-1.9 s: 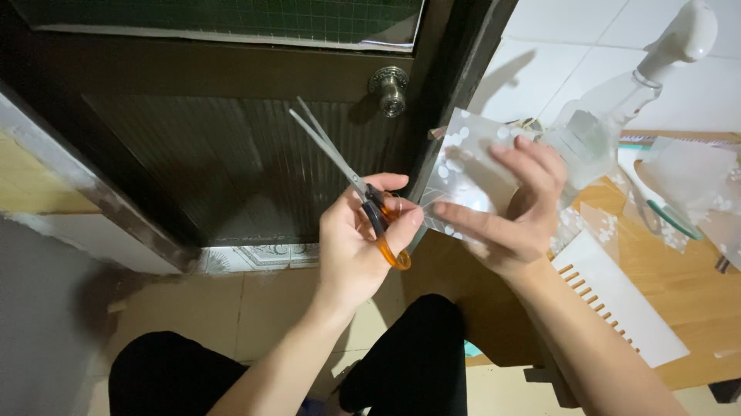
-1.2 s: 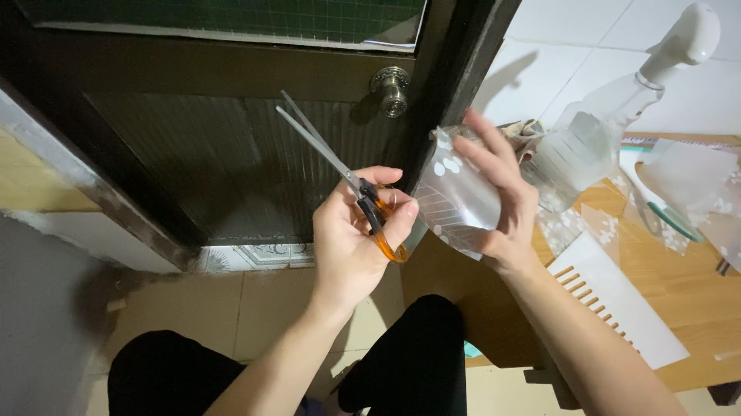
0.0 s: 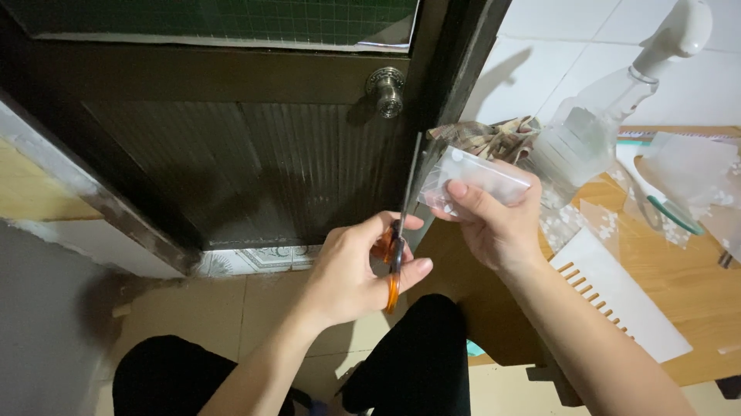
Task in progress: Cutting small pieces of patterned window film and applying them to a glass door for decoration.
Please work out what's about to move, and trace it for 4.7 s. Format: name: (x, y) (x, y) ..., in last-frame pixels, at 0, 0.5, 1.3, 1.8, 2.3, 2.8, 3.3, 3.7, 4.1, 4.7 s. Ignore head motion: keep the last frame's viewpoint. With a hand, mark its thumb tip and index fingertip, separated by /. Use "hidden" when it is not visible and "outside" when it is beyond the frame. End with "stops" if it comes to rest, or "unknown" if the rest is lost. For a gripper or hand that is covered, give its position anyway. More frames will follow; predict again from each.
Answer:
orange-handled scissors: (399, 229) (407, 243) (407, 246) (403, 246) (407, 245) (409, 243) stops
small patterned window film piece: (472, 185) (477, 192) (483, 196) (482, 198) (482, 199) (484, 198) (482, 201) (481, 202) (478, 203) (475, 202)
left hand: (429, 270)/(420, 230) (422, 278)/(419, 245) (420, 278)/(412, 248) (418, 276)/(410, 246) (420, 273)/(414, 240) (419, 274)/(413, 245) (419, 276)/(410, 243) (423, 273)/(413, 239) (422, 274)/(413, 241) (421, 273)/(420, 239)
right hand: (453, 182)/(465, 186) (452, 192)/(478, 204) (466, 199)/(485, 208) (462, 200)/(483, 211) (461, 201)/(483, 210) (468, 205)/(466, 205) (464, 208)/(467, 204) (463, 207)/(442, 173) (459, 209)/(444, 201) (460, 207)/(461, 206)

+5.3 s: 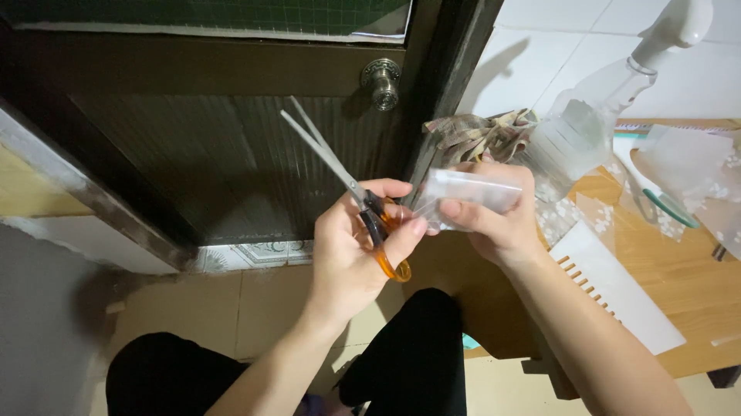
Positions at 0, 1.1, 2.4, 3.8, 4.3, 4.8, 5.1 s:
orange-handled scissors: (360, 196) (299, 183) (319, 195) (310, 193) (326, 195) (336, 201) (339, 202)
small patterned window film piece: (463, 196) (441, 186) (436, 206) (435, 198) (418, 203) (422, 213) (425, 215)
left hand: (430, 227)/(410, 189) (352, 182)/(341, 169) (380, 208)/(362, 189) (363, 196)/(355, 184) (387, 215)/(363, 188) (392, 226)/(367, 198) (394, 223)/(370, 198)
right hand: (434, 210)/(458, 218) (438, 179)/(472, 131) (421, 191)/(436, 149) (445, 221)/(436, 209) (433, 315)/(395, 256) (406, 230)/(422, 164) (402, 227)/(410, 185)

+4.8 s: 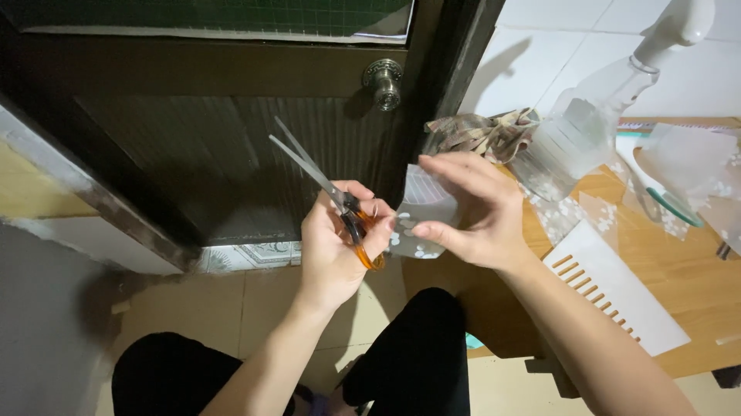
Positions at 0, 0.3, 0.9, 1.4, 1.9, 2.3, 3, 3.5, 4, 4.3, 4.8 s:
orange-handled scissors: (340, 200) (343, 200) (344, 201) (353, 202) (399, 232) (405, 233) (408, 231) (406, 231) (343, 193) (355, 167) (379, 155)
small patterned window film piece: (426, 211) (430, 213) (433, 214) (436, 209) (442, 213) (447, 213) (448, 212) (446, 210) (459, 166) (452, 158) (472, 129)
left hand: (397, 224)/(372, 197) (398, 221)/(375, 197) (397, 221)/(372, 197) (404, 221)/(383, 204) (431, 262)/(415, 234) (433, 265)/(414, 238) (433, 261)/(410, 230) (431, 261)/(410, 228) (399, 213)/(385, 189) (410, 187)/(391, 161) (422, 177)/(406, 150)
right hand: (410, 229)/(426, 162) (407, 226)/(415, 183) (418, 219)/(421, 188) (420, 190)/(439, 173) (420, 192)/(436, 168) (426, 196)/(437, 168) (434, 186)/(441, 156) (437, 193)/(452, 163) (435, 215)/(440, 219) (446, 177)/(447, 175) (444, 168)/(467, 137)

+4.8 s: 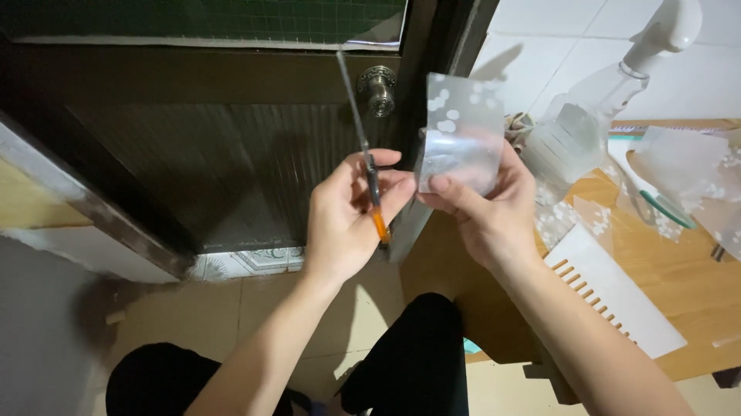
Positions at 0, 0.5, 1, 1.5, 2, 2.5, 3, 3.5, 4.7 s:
orange-handled scissors: (369, 164) (416, 219) (421, 226) (421, 222) (423, 221) (423, 222) (423, 220) (423, 217) (333, 170)
small patterned window film piece: (462, 138) (499, 126) (508, 120) (509, 119) (509, 117) (511, 118) (515, 115) (515, 117) (422, 158)
left hand: (413, 186)/(397, 159) (440, 251)/(426, 215) (440, 262)/(426, 227) (438, 256)/(428, 224) (440, 255)/(428, 221) (440, 253)/(427, 222) (439, 252)/(430, 224) (438, 250)/(427, 215) (382, 186)/(372, 167)
right hand: (435, 177)/(457, 145) (463, 161)/(490, 143) (471, 163)/(497, 133) (470, 164)/(490, 128) (468, 166)/(487, 127) (466, 164)/(480, 138) (466, 163)/(480, 126) (466, 161)/(474, 139) (395, 220)/(419, 165)

